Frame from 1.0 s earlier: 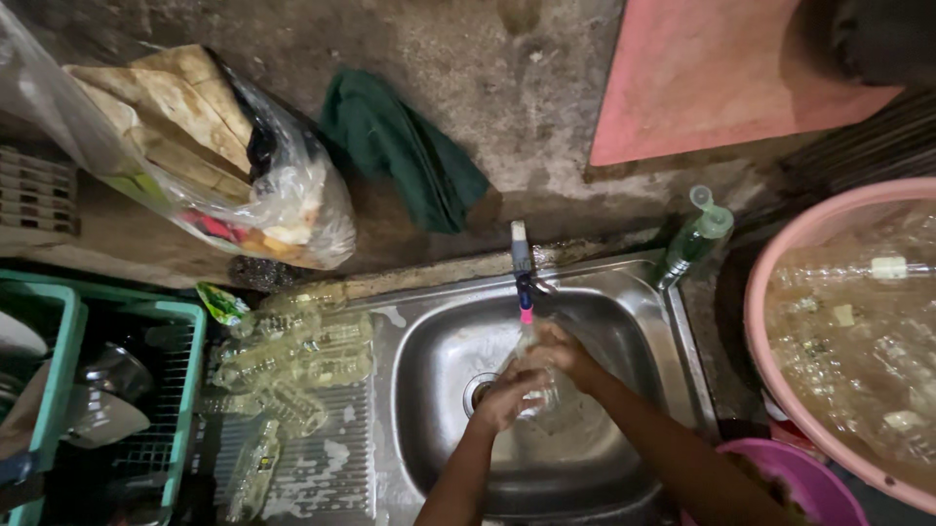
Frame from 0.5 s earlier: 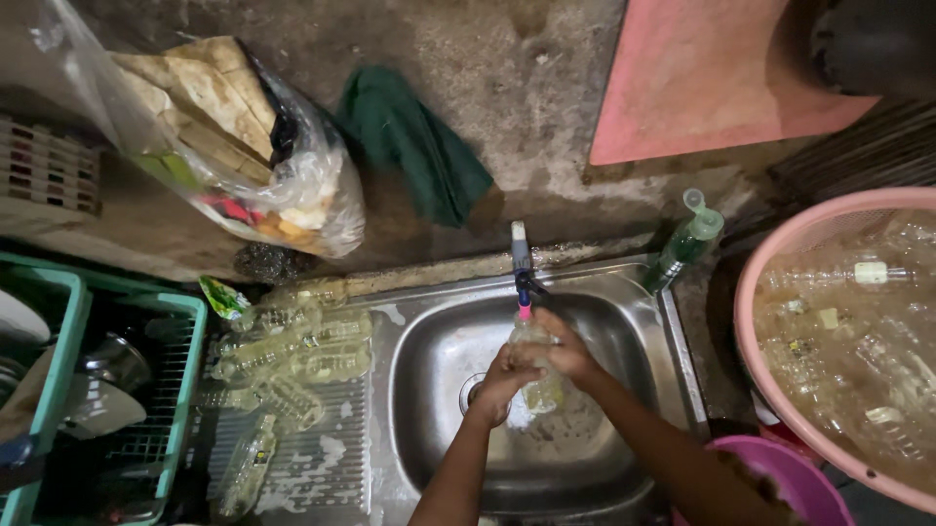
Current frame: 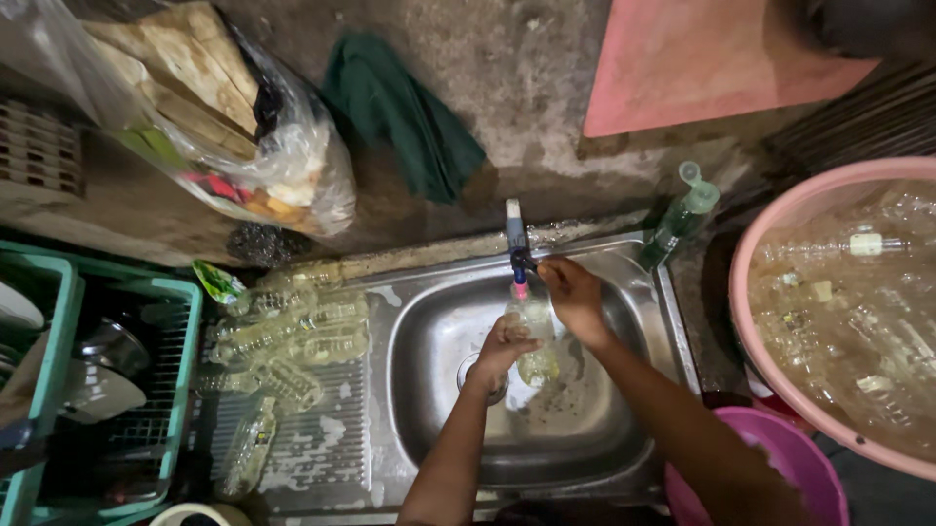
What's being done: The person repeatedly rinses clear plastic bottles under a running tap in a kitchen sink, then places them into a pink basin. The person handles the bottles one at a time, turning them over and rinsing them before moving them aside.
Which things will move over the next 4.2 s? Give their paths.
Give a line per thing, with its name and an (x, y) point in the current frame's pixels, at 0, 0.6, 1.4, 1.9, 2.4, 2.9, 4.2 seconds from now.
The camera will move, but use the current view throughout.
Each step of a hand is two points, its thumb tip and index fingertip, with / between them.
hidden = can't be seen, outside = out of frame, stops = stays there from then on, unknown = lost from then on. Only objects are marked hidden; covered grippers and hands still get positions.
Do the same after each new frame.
clear plastic bottle: (532, 343) (529, 342) (526, 343) (518, 382) (488, 336) (478, 332) (465, 346)
left hand: (538, 345)/(520, 318) (536, 349)/(519, 318) (535, 348)/(518, 318) (509, 361)/(511, 348) (442, 339)/(453, 332) (448, 347)/(435, 320) (463, 363)/(427, 325)
right hand: (542, 268)/(544, 262) (543, 268)/(543, 263) (544, 271)/(543, 267) (520, 323)/(513, 323) (536, 299)/(530, 283) (540, 292)/(529, 289) (513, 336)/(503, 335)

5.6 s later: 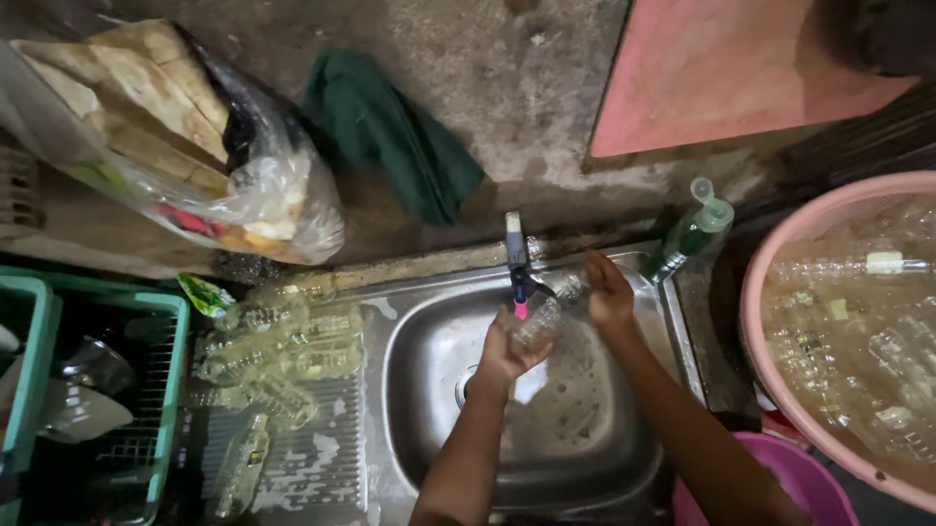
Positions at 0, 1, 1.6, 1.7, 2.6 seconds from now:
clear plastic bottle: (546, 316) (520, 367) (525, 367) stops
left hand: (504, 306)/(530, 312) (530, 392)/(518, 349) (540, 385)/(527, 342) stops
right hand: (591, 266)/(593, 249) (518, 328)/(507, 310) (520, 321)/(514, 304) stops

